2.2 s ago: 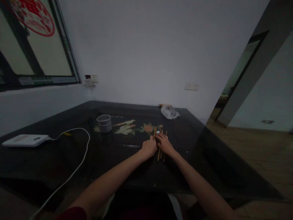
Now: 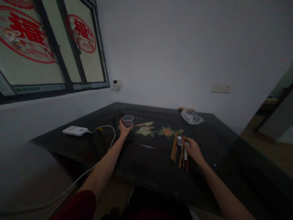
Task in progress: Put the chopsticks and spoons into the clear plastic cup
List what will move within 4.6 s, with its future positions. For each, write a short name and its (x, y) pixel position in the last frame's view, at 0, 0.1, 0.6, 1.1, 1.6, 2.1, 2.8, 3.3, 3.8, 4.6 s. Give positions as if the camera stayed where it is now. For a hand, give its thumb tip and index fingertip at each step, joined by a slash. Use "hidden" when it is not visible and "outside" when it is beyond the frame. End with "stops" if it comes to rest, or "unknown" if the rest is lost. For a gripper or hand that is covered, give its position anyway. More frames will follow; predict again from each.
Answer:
clear plastic cup: (128, 123) (127, 123) (128, 122) (133, 122) (154, 127) (165, 134) (166, 136) stops
left hand: (132, 125)/(121, 118) (132, 126)/(122, 119) (132, 126)/(127, 122) (138, 126)/(132, 122) (157, 134)/(152, 126) (167, 141)/(163, 132) (168, 145)/(164, 133) (168, 146)/(165, 133) (166, 137)/(161, 125) (177, 154)/(177, 156)
right hand: (183, 142)/(181, 140) (183, 143)/(181, 140) (165, 137)/(163, 132) unknown

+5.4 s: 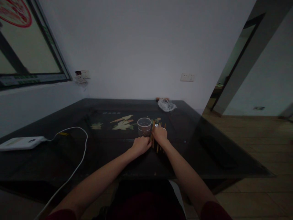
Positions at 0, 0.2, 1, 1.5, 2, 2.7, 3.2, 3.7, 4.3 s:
pair of brown wooden chopsticks: (152, 134) (153, 135) (155, 132) (155, 129) (156, 122) (149, 121) (147, 125) stops
left hand: (151, 142)/(148, 144) (151, 142)/(148, 144) (151, 141)/(149, 145) (154, 137)/(150, 141) (152, 139)/(149, 142) (150, 139)/(149, 141) (149, 138)/(149, 140) (148, 137)/(148, 139) (148, 135)/(149, 137)
right hand: (153, 131)/(156, 129) (154, 130)/(155, 130) (156, 129)/(157, 130) (156, 126)/(156, 129) (155, 123)/(155, 125) (148, 127)/(150, 127) (146, 132)/(146, 131) (146, 134)/(147, 132) (148, 126)/(147, 124)

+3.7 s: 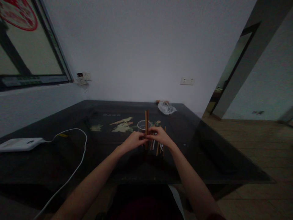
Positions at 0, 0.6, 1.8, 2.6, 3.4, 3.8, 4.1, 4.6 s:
pair of brown wooden chopsticks: (146, 128) (148, 129) (150, 130) (148, 110) (145, 117) stops
left hand: (148, 140)/(148, 142) (148, 137)/(149, 139) (148, 137)/(142, 123) (147, 137)/(143, 126) stops
right hand: (146, 136)/(147, 135) (148, 128)/(147, 127) (150, 128)/(149, 128) (148, 108)/(148, 106) (143, 117)/(144, 116) stops

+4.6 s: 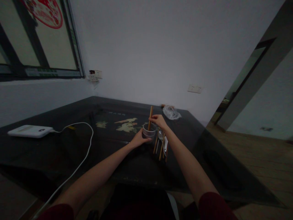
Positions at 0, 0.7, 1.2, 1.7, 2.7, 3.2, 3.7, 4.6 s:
left hand: (151, 140)/(148, 129) (151, 140)/(148, 129) (151, 139)/(147, 129) (149, 136)/(144, 124) (156, 149)/(151, 152) stops
right hand: (149, 119)/(150, 120) (153, 117)/(151, 118) (167, 133)/(165, 134) (166, 137)/(165, 138) (161, 143)/(163, 145) (160, 142)/(161, 145) (160, 143)/(160, 144) (161, 142)/(161, 142)

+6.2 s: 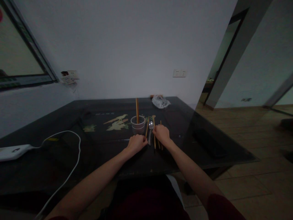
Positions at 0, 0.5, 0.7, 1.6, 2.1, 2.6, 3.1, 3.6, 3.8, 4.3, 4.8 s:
pair of light wooden chopsticks: (151, 132) (151, 128) (153, 125) (151, 123) (148, 117) (145, 123) (146, 123) (144, 125) (144, 126) (141, 124) (120, 92)
left hand: (146, 139)/(144, 143) (147, 136)/(145, 142) (148, 134)/(147, 141) (150, 138)/(149, 141) (148, 136)/(149, 136) (146, 138)/(148, 138) (145, 138)/(146, 138) (144, 130)/(144, 127) (145, 130)/(144, 129) (143, 128)/(142, 127) (125, 96)/(124, 95)
right hand: (154, 129)/(155, 131) (153, 124)/(154, 129) (153, 122)/(155, 127) (150, 125)/(152, 123) (147, 128)/(148, 126) (145, 131)/(145, 130) (145, 131)/(146, 132) (144, 133)/(144, 132) (144, 134)/(143, 134) (143, 135)/(142, 133) (146, 124)/(147, 118)

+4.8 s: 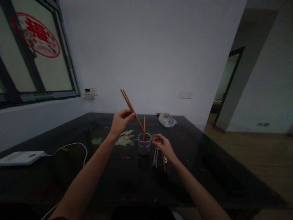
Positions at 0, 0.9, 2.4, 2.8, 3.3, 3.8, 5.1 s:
pair of light wooden chopsticks: (132, 111) (141, 125) (143, 128) stops
left hand: (136, 115)/(135, 114) (142, 126)/(141, 127) (144, 127)/(143, 128) (143, 127)/(142, 128) (143, 128)/(142, 129) (145, 128)/(144, 128) (145, 127)/(144, 127)
right hand: (152, 143)/(153, 136) (142, 151)/(145, 137) stops

